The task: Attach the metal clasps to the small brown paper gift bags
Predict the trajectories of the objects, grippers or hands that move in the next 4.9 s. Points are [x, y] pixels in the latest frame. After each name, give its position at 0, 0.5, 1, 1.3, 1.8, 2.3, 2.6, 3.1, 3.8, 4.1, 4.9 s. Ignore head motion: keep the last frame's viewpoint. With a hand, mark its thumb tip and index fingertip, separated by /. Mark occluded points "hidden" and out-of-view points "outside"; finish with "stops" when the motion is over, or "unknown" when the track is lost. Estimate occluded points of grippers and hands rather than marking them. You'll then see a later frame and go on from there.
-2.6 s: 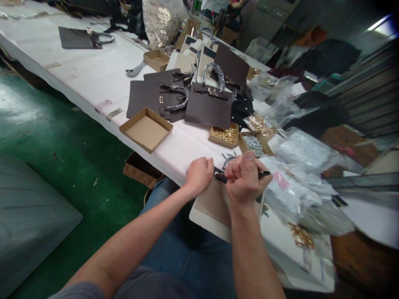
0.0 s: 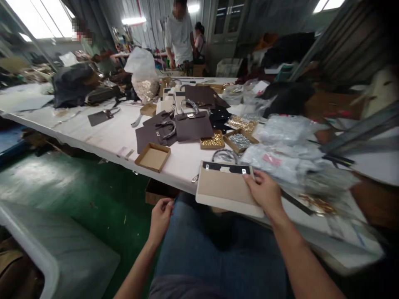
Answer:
beige tape strip with backing paper: hidden hidden [229, 237] [281, 258] [295, 278] [240, 259] [239, 236] [248, 234] [226, 226] [216, 219] [219, 217]
left hand: [172, 201]/[173, 202] [210, 221]/[207, 211] [223, 225]/[216, 215] [251, 252]/[249, 248] [251, 297]/[230, 282] [232, 265]/[222, 262] [217, 247]/[216, 253] [237, 246]/[235, 251] [228, 237]/[228, 213] [219, 207]/[228, 214] [210, 179]/[217, 192]
right hand: [247, 175]/[252, 172] [276, 211]/[274, 214] [233, 228]/[224, 230] [276, 272]/[268, 247] [314, 258]/[311, 248] unknown

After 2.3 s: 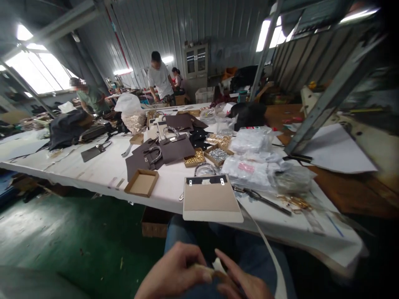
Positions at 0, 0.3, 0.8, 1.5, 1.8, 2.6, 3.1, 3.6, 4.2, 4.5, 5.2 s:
beige tape strip with backing paper: [219, 267] [217, 245] [225, 240] [205, 236] [196, 231] [201, 230] [203, 215] [205, 217] [207, 220] [206, 219] [204, 252]
left hand: [211, 276]/[204, 276] [198, 260]/[198, 268] [217, 256]/[217, 262] [205, 247]/[206, 224] [196, 219]/[208, 225] [189, 194]/[197, 205] [188, 187]/[193, 196] [188, 188]/[193, 197] [191, 190]/[197, 197] [189, 190]/[194, 199] [190, 212]/[196, 226]

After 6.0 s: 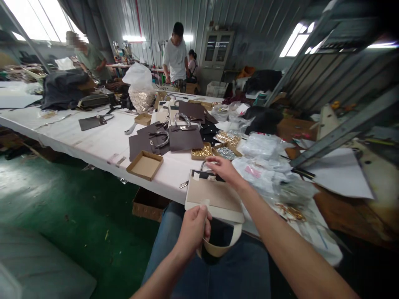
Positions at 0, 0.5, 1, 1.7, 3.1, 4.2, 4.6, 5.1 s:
beige tape strip with backing paper: [217, 249] [252, 234] [246, 226] [242, 216] [244, 217] [240, 212] stops
left hand: [207, 203]/[210, 218] [237, 202]/[238, 220] [235, 193]/[239, 210] [236, 191]/[242, 209] [231, 186]/[241, 206] [238, 194]/[246, 214] [239, 197]/[246, 216] [237, 197]/[245, 215]
right hand: [205, 168]/[204, 164] [234, 196]/[234, 199] [233, 183]/[232, 185] [230, 177]/[229, 181] [229, 178]/[226, 178] [229, 178]/[227, 179] [228, 178]/[227, 178] [229, 178]/[229, 171]

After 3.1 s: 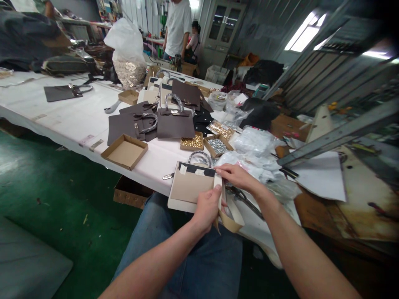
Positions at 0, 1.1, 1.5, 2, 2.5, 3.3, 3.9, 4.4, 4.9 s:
beige tape strip with backing paper: [227, 214] [224, 210] [225, 210] [224, 210] [223, 208] [224, 216] [223, 213] [224, 206] hidden
left hand: [219, 183]/[225, 204] [225, 191]/[230, 213] [225, 194]/[230, 214] [223, 194]/[228, 214] [224, 196]/[227, 215] [231, 214]/[228, 236] [225, 213]/[227, 226] [232, 217]/[233, 237] unknown
right hand: [217, 172]/[214, 172] [217, 173]/[215, 173] [217, 173]/[215, 172] [218, 173]/[218, 164] [215, 175]/[213, 170] [216, 179]/[212, 171] [218, 181]/[211, 174] [215, 184]/[213, 178] [214, 180]/[213, 174]

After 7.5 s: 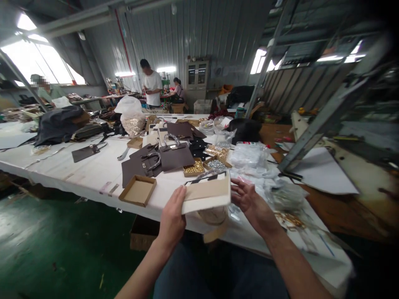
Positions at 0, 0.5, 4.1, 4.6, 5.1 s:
brown handbag panel with beige backing: [206, 194] [172, 175] [95, 146] stops
roll of beige tape: [213, 216] [213, 216] [213, 216] [213, 216] [212, 207]
left hand: [180, 208]/[186, 187] [176, 192]/[172, 186] unknown
right hand: [245, 185]/[230, 183] [226, 193]/[217, 184] [118, 255]/[116, 245] [226, 231]/[227, 224] [224, 234]/[226, 238]

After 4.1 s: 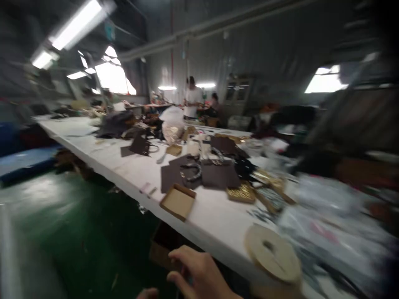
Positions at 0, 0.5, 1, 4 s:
roll of beige tape: [272, 252] [272, 252] [276, 256] [274, 238]
dark brown handbag panel with wrapped handle: [220, 174] [220, 174] [220, 174] [233, 171]
right hand: [173, 278]/[170, 262] outside outside [243, 152]/[240, 151]

